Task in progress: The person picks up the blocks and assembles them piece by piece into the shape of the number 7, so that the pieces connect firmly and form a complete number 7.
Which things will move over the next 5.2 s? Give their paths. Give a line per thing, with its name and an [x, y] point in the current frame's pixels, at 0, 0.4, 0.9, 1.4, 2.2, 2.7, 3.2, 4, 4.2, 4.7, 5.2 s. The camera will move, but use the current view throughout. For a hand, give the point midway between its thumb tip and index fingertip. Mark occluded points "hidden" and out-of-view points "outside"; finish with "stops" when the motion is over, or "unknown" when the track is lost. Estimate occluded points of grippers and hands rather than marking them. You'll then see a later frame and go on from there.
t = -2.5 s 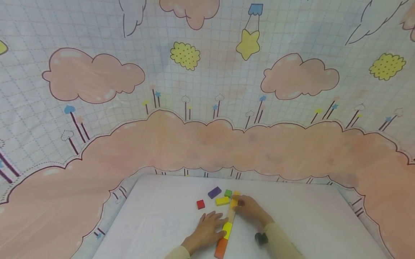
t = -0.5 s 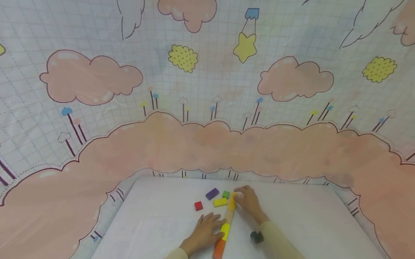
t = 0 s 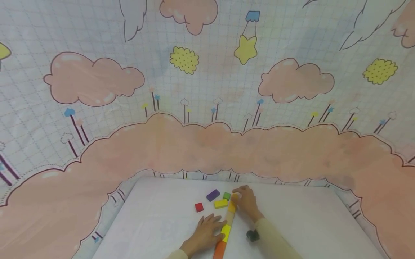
right hand: [228, 194] [226, 195] [229, 198] [231, 201] [231, 202] [231, 202] [230, 202] [230, 202] [230, 202] [230, 198] [226, 195]

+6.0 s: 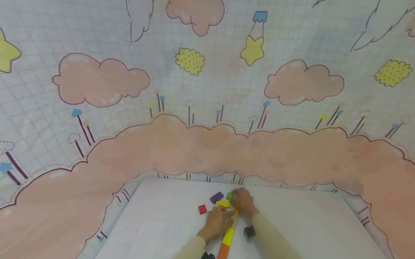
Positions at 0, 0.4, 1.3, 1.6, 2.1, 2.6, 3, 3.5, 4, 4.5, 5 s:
small green block: [230, 196] [231, 194] [236, 192] [239, 192] stops
right hand: [227, 196] [229, 194] [233, 191] [236, 192] stops

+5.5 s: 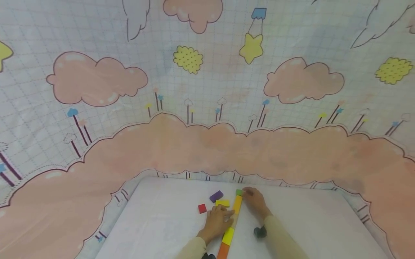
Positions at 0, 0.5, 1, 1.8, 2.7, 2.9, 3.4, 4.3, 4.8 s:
left hand: [230, 215] [230, 215] [230, 215] [230, 215] [214, 209] [206, 206] [198, 206] [216, 203] [216, 201]

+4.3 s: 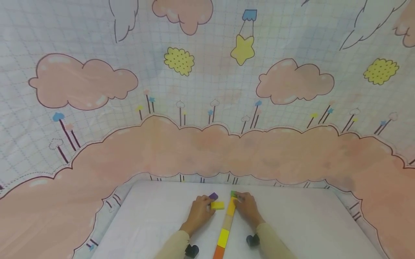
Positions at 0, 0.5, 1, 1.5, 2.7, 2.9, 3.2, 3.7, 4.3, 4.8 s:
yellow rectangular block: [217, 205] [217, 203] [220, 197] [222, 195] [225, 193] stops
left hand: [210, 206] [211, 203] [214, 197] [215, 194] stops

